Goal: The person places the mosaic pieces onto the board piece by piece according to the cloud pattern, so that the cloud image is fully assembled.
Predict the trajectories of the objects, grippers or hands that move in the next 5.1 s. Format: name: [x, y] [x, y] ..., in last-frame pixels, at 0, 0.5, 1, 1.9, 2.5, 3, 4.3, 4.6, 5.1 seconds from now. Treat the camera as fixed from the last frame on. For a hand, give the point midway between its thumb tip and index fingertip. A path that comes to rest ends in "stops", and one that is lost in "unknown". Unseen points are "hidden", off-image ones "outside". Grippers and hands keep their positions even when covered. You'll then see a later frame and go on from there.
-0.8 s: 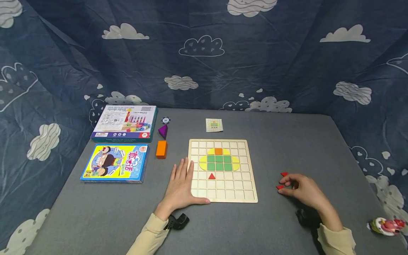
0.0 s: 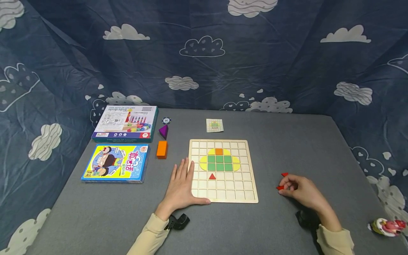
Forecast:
red triangle mosaic piece: [280, 188] [256, 176] [226, 173] [220, 177] stops
red triangle mosaic piece: [285, 174] [285, 174] [285, 174] [285, 174] [285, 174] hidden [272, 175] [249, 173] [230, 176]
right hand: [284, 188] [262, 177] [232, 173] [225, 174] [239, 172] [278, 169] [277, 176] [254, 174] [235, 176]

